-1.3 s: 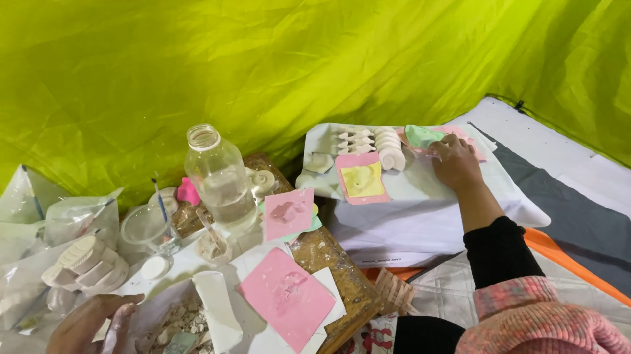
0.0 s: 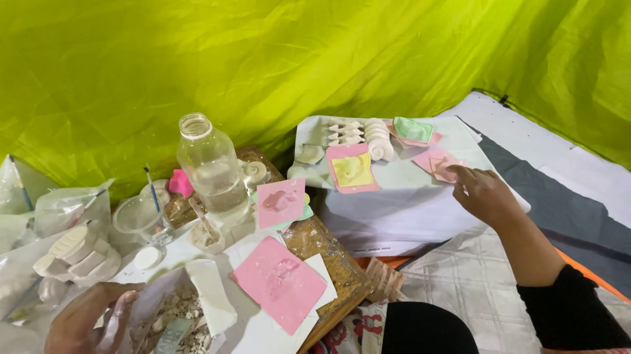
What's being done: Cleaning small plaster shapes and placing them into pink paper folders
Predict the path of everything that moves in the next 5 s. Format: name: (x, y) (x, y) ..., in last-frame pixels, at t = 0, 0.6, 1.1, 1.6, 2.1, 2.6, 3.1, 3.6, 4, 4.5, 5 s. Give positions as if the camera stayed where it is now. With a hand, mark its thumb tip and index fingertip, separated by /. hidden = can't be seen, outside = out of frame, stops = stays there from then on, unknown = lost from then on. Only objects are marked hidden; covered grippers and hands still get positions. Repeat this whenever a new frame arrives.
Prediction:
large pink silicone mold: (438, 163) (431, 177) (311, 218) (140, 285) (159, 295) (144, 286) (221, 256) (203, 294) (206, 279) stops
small pink star mold: hidden hidden (349, 222) (204, 292) (163, 297) (118, 302) (67, 308) (63, 304) (45, 303) (69, 294) (81, 293)
white plaster star: hidden hidden hidden (201, 289) (160, 294) (116, 299) (67, 306) (64, 302) (46, 301) (70, 292) (79, 293)
left hand: (131, 296)/(139, 291) (126, 294)/(131, 288) (110, 309)/(123, 289) (87, 294)/(106, 295) (104, 293)/(129, 284) (88, 287)/(115, 278) (23, 297)/(50, 276) (17, 302)/(20, 267) (0, 298)/(19, 271) (10, 291)/(28, 292) (24, 290)/(34, 296)
right hand: (462, 182)/(450, 171) (458, 197)/(439, 178) (321, 257)/(323, 230) (206, 276)/(204, 260) (169, 291)/(167, 263) (153, 296)/(163, 261) (221, 260)/(227, 260) (177, 281)/(182, 261) (38, 286)/(72, 276) (99, 263)/(115, 273) (105, 257)/(122, 267)

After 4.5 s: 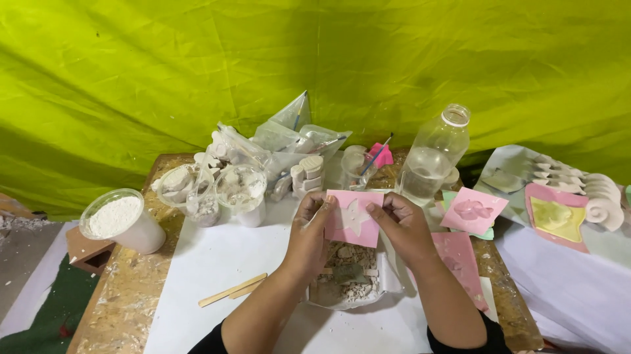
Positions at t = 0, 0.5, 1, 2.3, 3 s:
small pink star mold: (353, 217) (356, 221) (352, 221) (347, 220) (361, 199)
white plaster star: (354, 216) (355, 220) (351, 219) (345, 222) (338, 215)
left hand: (331, 197)/(334, 202) (330, 200)/(331, 207) (325, 197)/(327, 203) (323, 198)/(330, 201) (317, 195)/(331, 202)
right hand: (374, 205)/(380, 218) (377, 202)/(385, 216) (373, 203)/(382, 219) (365, 205)/(370, 219) (377, 205)/(376, 205)

